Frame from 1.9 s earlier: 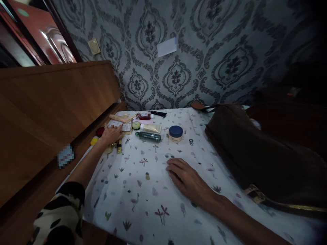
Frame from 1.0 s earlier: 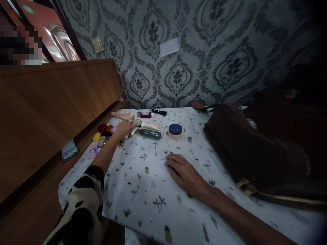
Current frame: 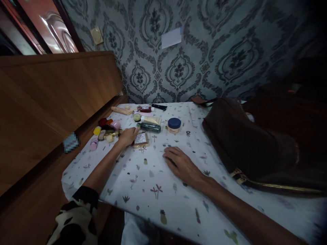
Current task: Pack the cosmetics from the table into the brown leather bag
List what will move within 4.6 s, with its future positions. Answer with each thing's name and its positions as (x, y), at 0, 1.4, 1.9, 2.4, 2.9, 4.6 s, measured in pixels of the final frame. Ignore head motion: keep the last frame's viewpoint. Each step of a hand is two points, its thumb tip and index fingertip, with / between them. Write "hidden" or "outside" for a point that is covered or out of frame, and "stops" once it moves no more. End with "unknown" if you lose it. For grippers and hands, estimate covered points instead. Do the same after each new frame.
square gold compact with glitter lid: (141, 139) (170, 153) (171, 153) (173, 145) (177, 145) (176, 144)
left hand: (140, 127)/(137, 135) (169, 141)/(164, 144) (167, 140)/(166, 147) (166, 137)/(168, 146) (169, 138)/(170, 145) (172, 129)/(173, 134)
right hand: (167, 158)/(162, 160) (164, 161)/(170, 136) (167, 162)/(167, 140) (178, 143)/(172, 142) (188, 135)/(177, 137) (187, 140)/(182, 144)

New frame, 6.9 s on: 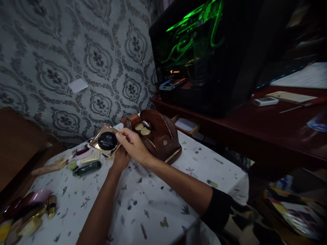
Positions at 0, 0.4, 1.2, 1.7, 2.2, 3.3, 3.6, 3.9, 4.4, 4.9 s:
square gold compact with glitter lid: (107, 141) (114, 127) (135, 118) (141, 122) (146, 124) (150, 125) (151, 128) (150, 128) hidden hidden
right hand: (115, 133)/(118, 139) (122, 121)/(124, 126) (138, 112)/(142, 118) (144, 119)/(148, 121) (149, 123)/(150, 122) (153, 125)/(151, 121) (155, 128)/(151, 124) (154, 131)/(151, 126) (144, 123)/(144, 121) (143, 126)/(142, 121)

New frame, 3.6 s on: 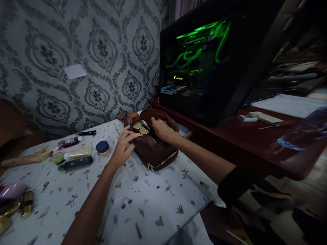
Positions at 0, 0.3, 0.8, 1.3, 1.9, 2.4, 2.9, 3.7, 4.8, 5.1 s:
small shiny silver cosmetic case: (145, 124) (145, 124) hidden hidden hidden (137, 121) hidden hidden hidden hidden
right hand: (156, 127)/(151, 123) (154, 131)/(151, 125) (145, 122)/(144, 119) (142, 125)/(141, 119) (143, 122)/(140, 116) (138, 115)/(136, 115) (134, 125)/(133, 125) (149, 126)/(145, 120) (143, 123)/(143, 121) (136, 124)/(136, 122)

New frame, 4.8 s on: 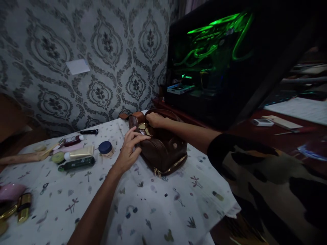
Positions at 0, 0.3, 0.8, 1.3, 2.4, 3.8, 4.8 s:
right hand: (148, 123)/(148, 121) (141, 124)/(140, 122) (141, 129)/(137, 124) (143, 118)/(143, 118) (149, 123)/(151, 120) (143, 132)/(142, 125) (163, 125)/(153, 122)

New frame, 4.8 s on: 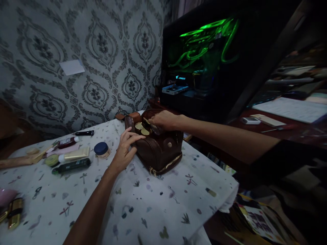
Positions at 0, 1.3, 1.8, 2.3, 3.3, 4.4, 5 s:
left hand: (134, 146)/(145, 138) (134, 146)/(146, 138) (145, 123)/(141, 130) (149, 136)/(146, 128) (147, 137)/(148, 128) unknown
right hand: (158, 125)/(148, 122) (147, 135)/(144, 130) (157, 129)/(149, 122) (157, 131)/(154, 127) (158, 127)/(155, 127) (157, 128)/(149, 126) (154, 136)/(153, 124)

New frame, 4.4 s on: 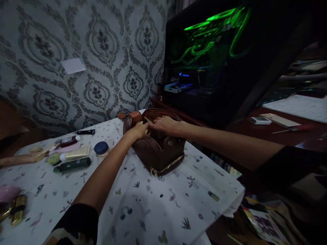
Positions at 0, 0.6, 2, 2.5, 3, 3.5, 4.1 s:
right hand: (158, 127)/(150, 125) (155, 135)/(154, 124) (162, 128)/(157, 131) (162, 134)/(160, 131) (164, 132)/(155, 130) (159, 130)/(156, 127) (158, 131)/(158, 129)

